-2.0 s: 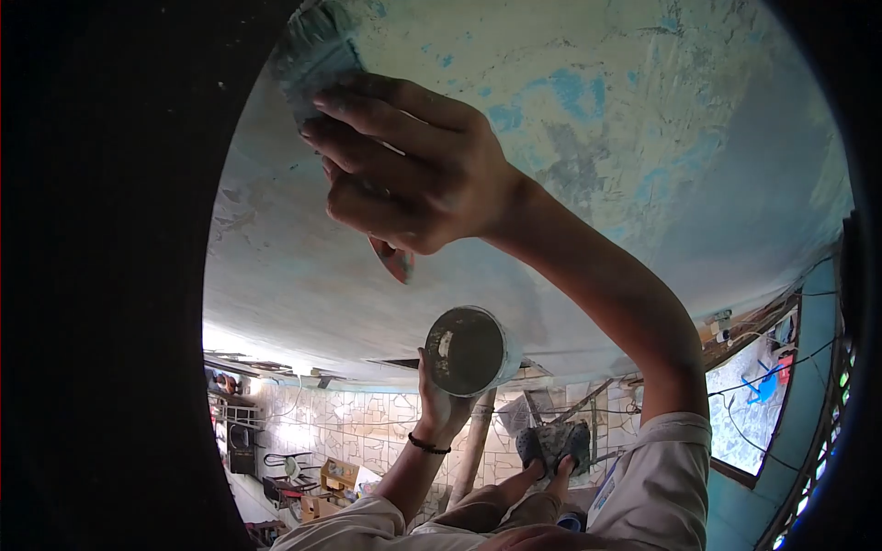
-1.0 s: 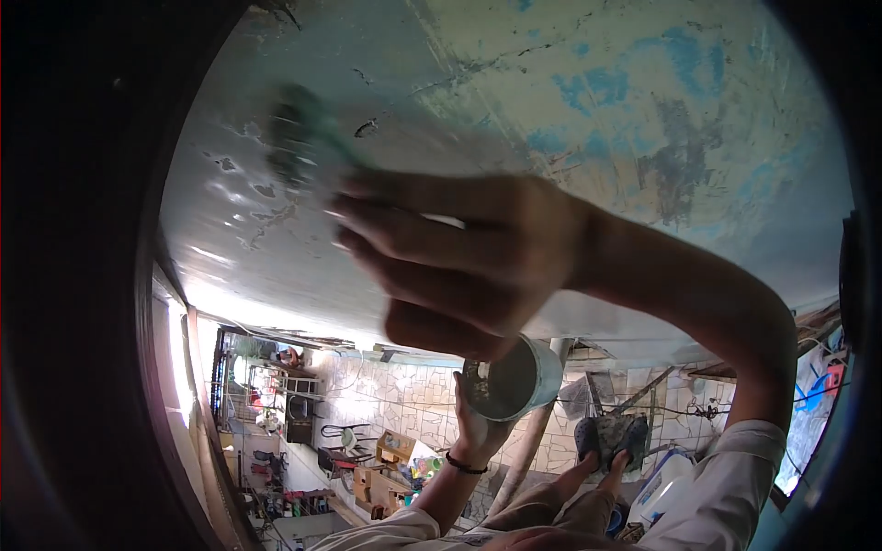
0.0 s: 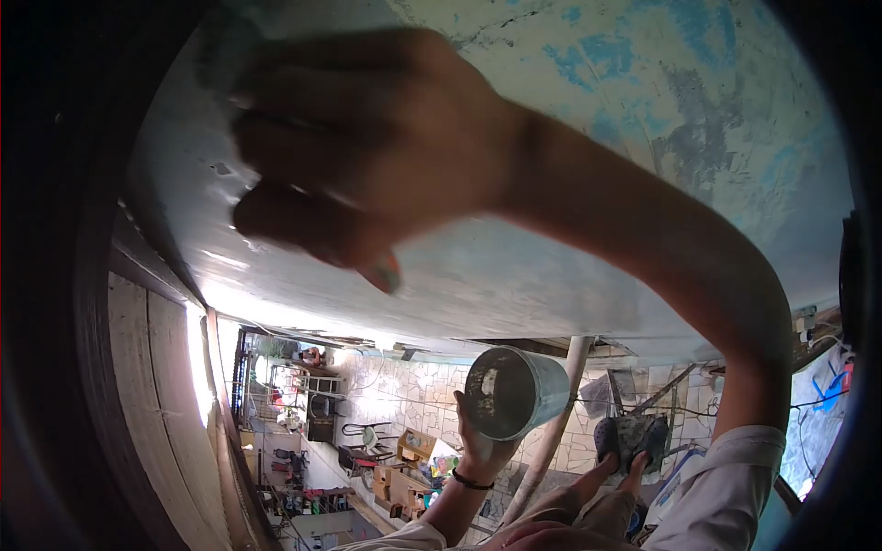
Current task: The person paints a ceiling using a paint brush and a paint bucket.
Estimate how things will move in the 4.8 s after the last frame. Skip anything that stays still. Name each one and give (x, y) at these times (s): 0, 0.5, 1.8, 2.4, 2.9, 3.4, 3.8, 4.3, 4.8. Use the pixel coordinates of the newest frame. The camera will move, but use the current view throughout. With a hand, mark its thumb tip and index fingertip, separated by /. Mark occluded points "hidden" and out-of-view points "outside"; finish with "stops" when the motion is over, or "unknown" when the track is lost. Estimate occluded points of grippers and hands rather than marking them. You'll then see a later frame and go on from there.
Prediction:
paint brush with red handle: (269, 110) (299, 65) (564, 261) (420, 141) (606, 275) (642, 307) (655, 204) (654, 333) (675, 284)
right hand: (294, 204)/(299, 177) (344, 180)/(377, 153) (558, 336)/(589, 325) (402, 203)/(429, 166) (592, 350)/(620, 328) (629, 340)/(641, 328) (643, 278)/(688, 311) (649, 349)/(653, 351) (665, 308)/(689, 327)

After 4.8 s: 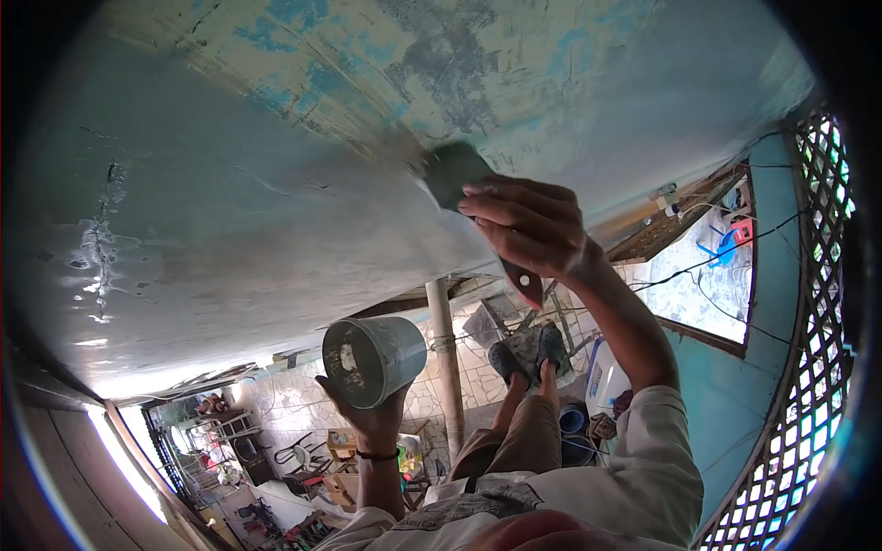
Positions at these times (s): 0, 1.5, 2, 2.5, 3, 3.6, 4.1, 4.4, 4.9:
paint brush with red handle: (475, 200) hidden (451, 245) hidden (431, 157) (225, 17) (361, 199) (115, 73) hidden

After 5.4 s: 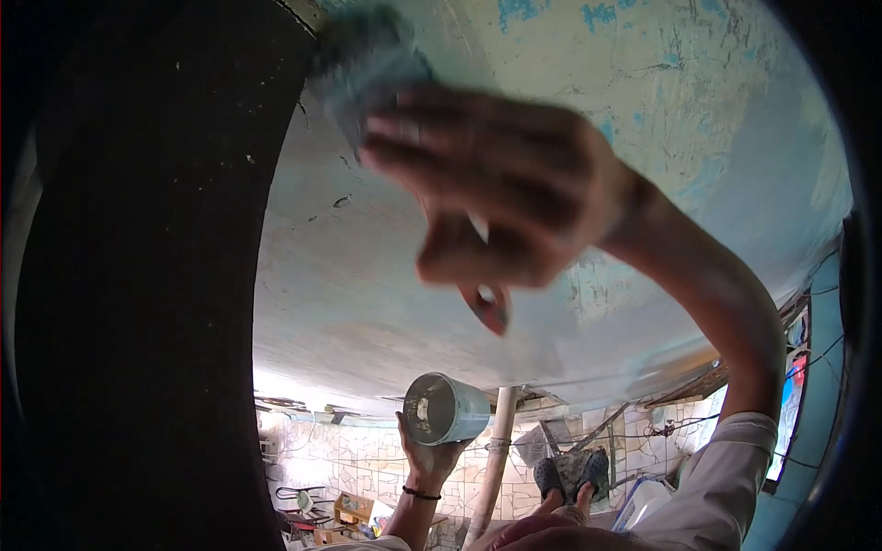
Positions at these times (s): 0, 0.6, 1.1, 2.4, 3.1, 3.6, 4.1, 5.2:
paint brush with red handle: (400, 138) (372, 194) (372, 185) (461, 274) (334, 234) (513, 323) (500, 239) (581, 343)
small paint bucket: (444, 409) (444, 410) (440, 412) (436, 419) (442, 421) (446, 422) (451, 423) (460, 421)
right hand: (401, 222)/(453, 212) (383, 243)/(406, 224) (374, 247)/(392, 228) (453, 319)/(466, 298) (344, 272)/(356, 261) (515, 373)/(532, 354) (517, 235)/(497, 237) (577, 359)/(582, 353)

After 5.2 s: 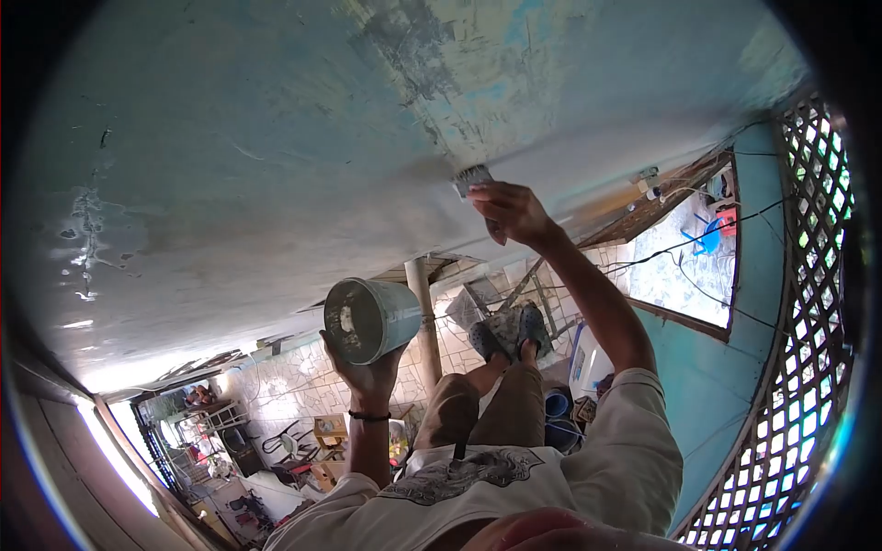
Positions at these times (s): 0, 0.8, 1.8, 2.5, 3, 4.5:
paint brush with red handle: (482, 198) (489, 208) (458, 97) hidden hidden (468, 135)
right hand: (482, 216)/(486, 209) (488, 225)/(499, 226) (453, 127)/(493, 153) unknown

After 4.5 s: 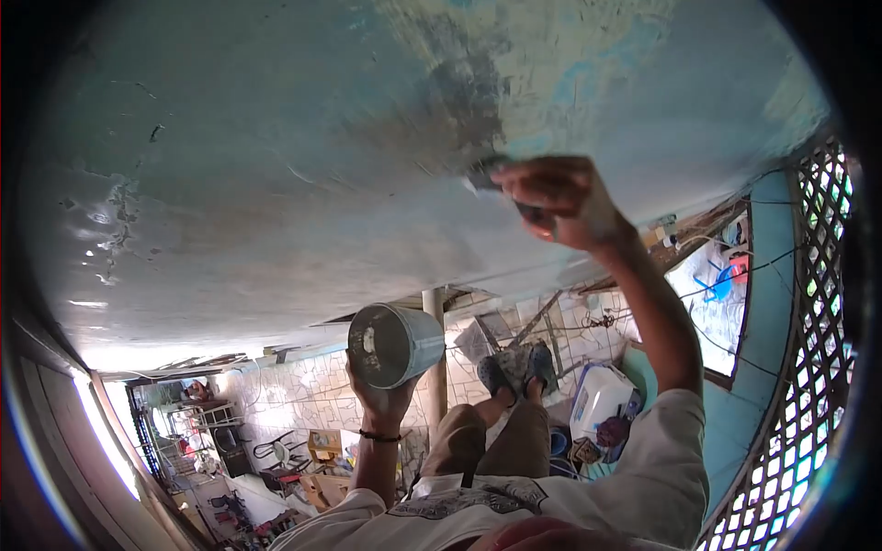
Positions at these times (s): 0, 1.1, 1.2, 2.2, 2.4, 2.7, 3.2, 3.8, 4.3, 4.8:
paint brush with red handle: (504, 185) (496, 270) (484, 255) (509, 271) (529, 288) (557, 296) (547, 337) (542, 321) (569, 323) (574, 328)
small paint bucket: hidden (389, 349) (386, 350) (392, 347) (403, 345) (428, 332) (491, 322) (516, 329) (523, 332) (533, 338)
right hand: (513, 207)/(516, 199) (496, 286)/(493, 276) (485, 273)/(485, 263) (508, 286)/(508, 276) (530, 297)/(530, 292) (556, 303)/(574, 296) (542, 338)/(584, 326) (535, 327)/(548, 318) (560, 328)/(580, 316) (568, 331)/(586, 321)

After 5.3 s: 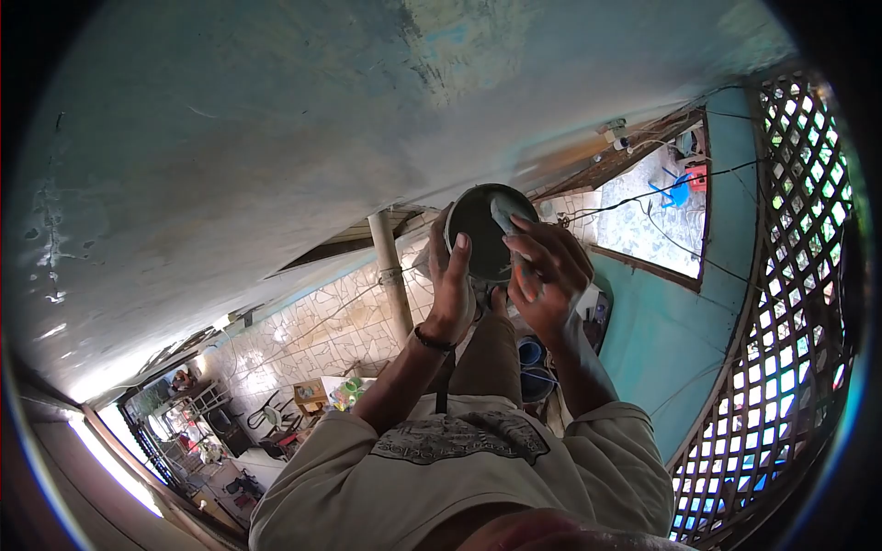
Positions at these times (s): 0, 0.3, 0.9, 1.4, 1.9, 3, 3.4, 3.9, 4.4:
paint brush with red handle: (515, 231) (555, 216) (544, 162) hidden hidden hidden hidden hidden hidden
small paint bucket: (489, 233) (481, 233) (443, 228) (384, 258) (377, 269) (368, 272) stops
left hand: (457, 233)/(453, 209) (442, 234)/(447, 212) (397, 239)/(420, 207) (339, 271)/(370, 240) (333, 282)/(358, 248) (320, 288)/(353, 252) stops
right hand: (515, 250)/(515, 238) (561, 216)/(580, 205) (569, 179)/(571, 164) unknown

